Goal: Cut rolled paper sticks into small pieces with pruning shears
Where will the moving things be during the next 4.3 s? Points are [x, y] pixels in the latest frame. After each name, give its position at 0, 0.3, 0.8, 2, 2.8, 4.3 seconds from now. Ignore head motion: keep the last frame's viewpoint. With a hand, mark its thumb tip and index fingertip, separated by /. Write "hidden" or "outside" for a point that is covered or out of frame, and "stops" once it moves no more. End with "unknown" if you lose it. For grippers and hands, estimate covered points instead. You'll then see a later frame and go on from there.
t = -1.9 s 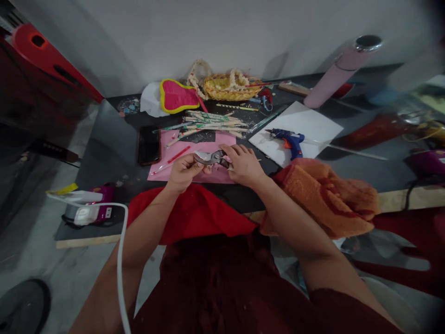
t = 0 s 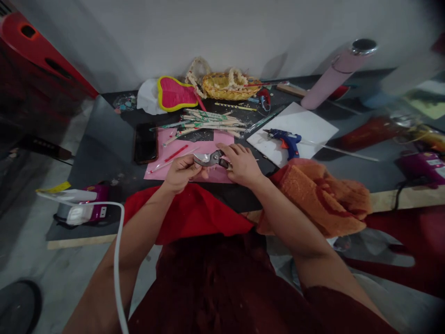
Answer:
pruning shears: [216, 159] [215, 158] [218, 159] [241, 148] [241, 148] [250, 128]
short rolled paper stick: [196, 164] [194, 161] [195, 164] [210, 166] [208, 164] [205, 160]
left hand: [203, 165]/[205, 168] [202, 162]/[203, 166] [196, 163]/[197, 167] [212, 171]/[213, 169] [212, 169]/[213, 163] [206, 163]/[206, 163]
right hand: [227, 167]/[218, 145] [227, 163]/[218, 149] [228, 162]/[218, 144] [216, 165]/[216, 178] [215, 164]/[214, 178] [255, 131]/[249, 133]

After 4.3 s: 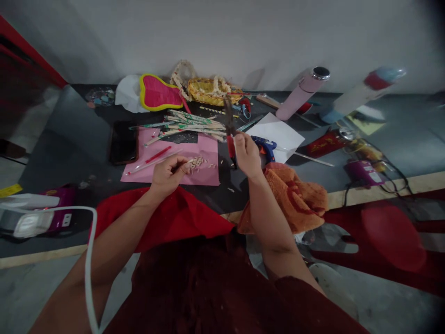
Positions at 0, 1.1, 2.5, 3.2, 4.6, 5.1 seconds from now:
pruning shears: [231, 134] [198, 153] stops
short rolled paper stick: [188, 162] [177, 156] [176, 161] [176, 163] [178, 158] [176, 158]
left hand: [190, 165]/[189, 165] [181, 156]/[183, 156] [185, 161]/[185, 166] [184, 162]/[185, 167] [186, 160]/[185, 162] [184, 160]/[183, 162]
right hand: [236, 137]/[231, 138] [207, 168]/[202, 157] [205, 168]/[201, 149] [204, 167]/[201, 146] [205, 169]/[205, 143] [206, 171]/[202, 151]

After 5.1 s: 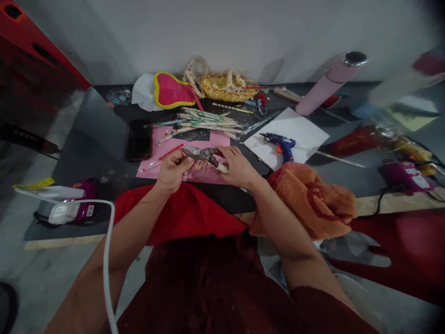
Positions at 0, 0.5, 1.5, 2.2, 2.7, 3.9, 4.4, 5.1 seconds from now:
pruning shears: [210, 154] [210, 153] [209, 155] [208, 157] [217, 147] [235, 149] [242, 153] [242, 153]
right hand: [218, 170]/[214, 148] [220, 168]/[217, 141] [214, 168]/[214, 146] [215, 169]/[211, 150] [222, 159]/[223, 141] [223, 142]/[218, 139] [219, 146]/[215, 147] [222, 155]/[219, 156]

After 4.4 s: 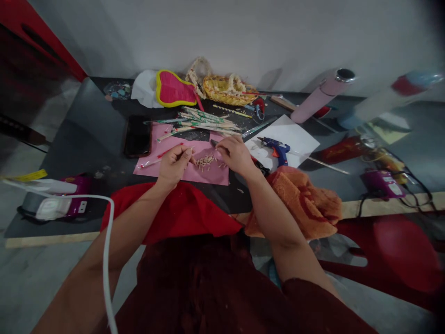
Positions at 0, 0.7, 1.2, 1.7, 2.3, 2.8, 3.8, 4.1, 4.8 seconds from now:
short rolled paper stick: [192, 150] [194, 149] [199, 155] [199, 158] [197, 156] [200, 157] stops
left hand: [193, 149]/[195, 153] [195, 152]/[196, 152] [199, 159]/[198, 155] [199, 161]/[201, 158] [198, 159]/[199, 156] [200, 160]/[201, 158] [202, 159]/[202, 160] stops
right hand: [219, 147]/[215, 148] [222, 155]/[219, 156] [207, 155]/[204, 151] [209, 157]/[206, 157] [227, 160]/[224, 162] [212, 156]/[210, 156] [206, 158]/[204, 159] stops

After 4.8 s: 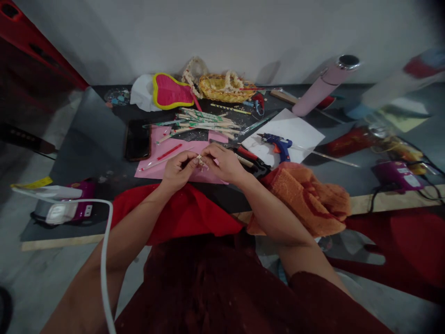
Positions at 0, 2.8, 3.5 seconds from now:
right hand: [204, 159]/[202, 160] [207, 157]/[206, 158] [248, 166]/[252, 162]

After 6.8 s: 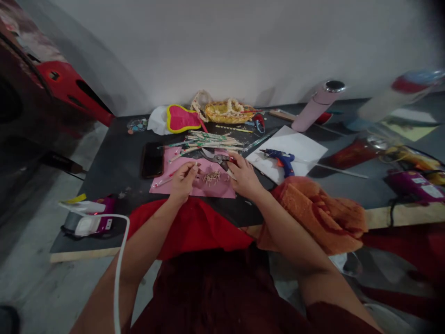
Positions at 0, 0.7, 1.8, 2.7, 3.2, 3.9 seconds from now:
pruning shears: [222, 160] [216, 168] stops
short rolled paper stick: [197, 165] [199, 170] stops
left hand: [198, 167]/[200, 166] [202, 170]/[203, 174] [202, 174]/[204, 180] [204, 173]/[204, 180] [204, 174]/[205, 177] [204, 173]/[205, 177]

